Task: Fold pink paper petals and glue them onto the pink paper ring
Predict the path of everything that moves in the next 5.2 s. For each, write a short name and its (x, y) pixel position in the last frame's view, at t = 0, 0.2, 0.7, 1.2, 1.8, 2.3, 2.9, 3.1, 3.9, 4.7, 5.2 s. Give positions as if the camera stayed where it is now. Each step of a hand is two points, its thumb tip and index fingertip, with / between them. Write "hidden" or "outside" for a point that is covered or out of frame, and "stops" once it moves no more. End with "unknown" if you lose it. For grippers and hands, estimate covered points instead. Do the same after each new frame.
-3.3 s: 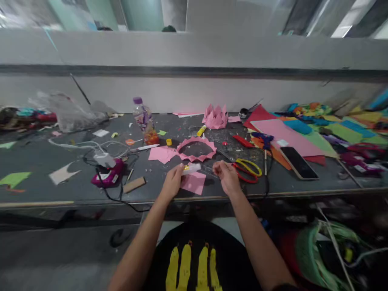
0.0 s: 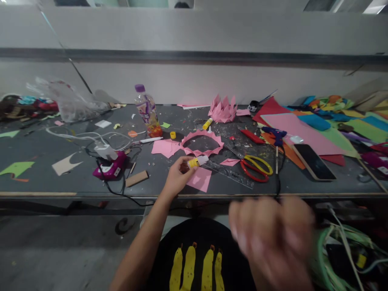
small glue bottle with yellow label: (197, 162) (197, 162) (198, 163) (198, 163) (197, 163) (181, 161) stops
left hand: (196, 167)/(194, 160) (196, 168)/(193, 161) (197, 168)/(195, 161) (196, 168)/(195, 161) (196, 167)/(194, 161) (181, 167)/(175, 165) (225, 187)/(227, 186) (225, 185)/(228, 185) (219, 185)/(223, 192) (247, 206)/(245, 217) (237, 198)/(243, 197)
right hand: (257, 239)/(250, 242) (227, 156)/(226, 160) (246, 180)/(237, 182) (242, 194)/(244, 179) (241, 195)/(244, 176) (244, 186)/(245, 172) (227, 191)/(240, 188) (226, 192)/(238, 190) (223, 195)/(235, 193) (281, 198)/(285, 185) (283, 193)/(283, 190)

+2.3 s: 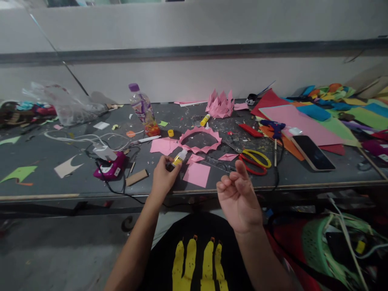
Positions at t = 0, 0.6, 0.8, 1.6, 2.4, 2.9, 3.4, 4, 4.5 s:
left hand: (180, 165)/(174, 163) (220, 181)/(222, 181) (220, 180)/(223, 180) (215, 180)/(218, 187) (245, 200)/(243, 211) (233, 192)/(238, 191) (234, 200)/(241, 202) (223, 193)/(228, 193) (219, 189)/(225, 192)
right hand: (237, 180)/(239, 166) (223, 185)/(235, 182) (222, 186)/(234, 184) (219, 190)/(231, 187) (273, 190)/(279, 177) (276, 185)/(277, 182) (273, 185)/(269, 184) (244, 195)/(251, 188) (225, 199)/(236, 193)

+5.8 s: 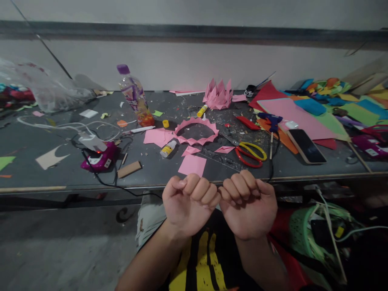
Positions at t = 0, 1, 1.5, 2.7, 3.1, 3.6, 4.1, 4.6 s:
left hand: (191, 174)/(183, 197) (170, 149)/(171, 149) (191, 168)/(191, 158) (181, 168)/(190, 167) (184, 176)/(188, 173) stops
right hand: (257, 180)/(255, 197) (216, 160)/(216, 170) (198, 168)/(196, 162) (208, 165)/(198, 166) (209, 169)/(199, 168) stops

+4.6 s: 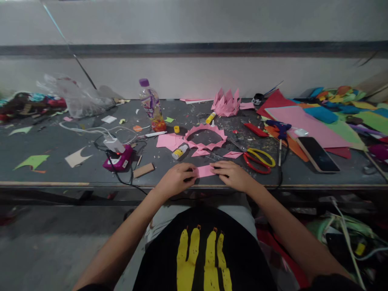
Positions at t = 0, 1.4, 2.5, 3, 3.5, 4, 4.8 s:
pink paper square: (205, 171) (205, 172) (205, 172) (205, 172) (204, 169) (204, 157) (206, 163)
left hand: (195, 178)/(197, 179) (195, 178)/(196, 179) (191, 183)/(199, 173) (199, 180)/(199, 173) (201, 175)/(203, 166) (207, 160)/(203, 160) (201, 162)/(197, 160)
right hand: (219, 173)/(209, 174) (219, 174)/(210, 176) (217, 170)/(212, 175) (220, 167)/(216, 171) (221, 164)/(216, 162) (208, 160)/(206, 163) (211, 162)/(209, 161)

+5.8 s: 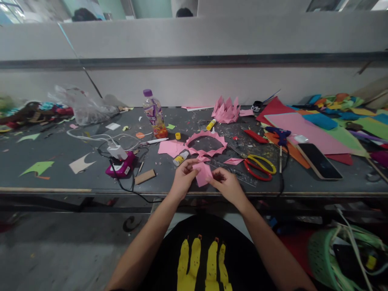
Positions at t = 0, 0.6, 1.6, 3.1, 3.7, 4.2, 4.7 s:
pink paper square: (203, 174) (205, 182) stops
left hand: (202, 168)/(200, 162) (198, 175)/(196, 173) (198, 177)/(197, 177) (197, 181)/(202, 178) stops
right hand: (205, 178)/(211, 180) (210, 172)/(211, 175) (214, 179)/(207, 179) (209, 179)/(203, 178) stops

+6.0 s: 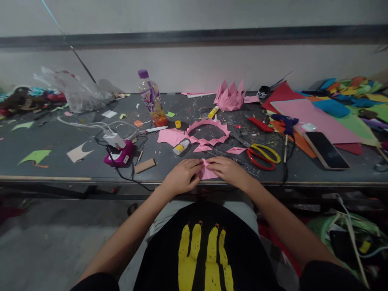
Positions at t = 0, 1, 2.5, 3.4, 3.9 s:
right hand: (210, 169)/(204, 169) (212, 169)/(210, 171) (203, 183)/(203, 174) (211, 171)/(207, 173) (205, 166)/(206, 169)

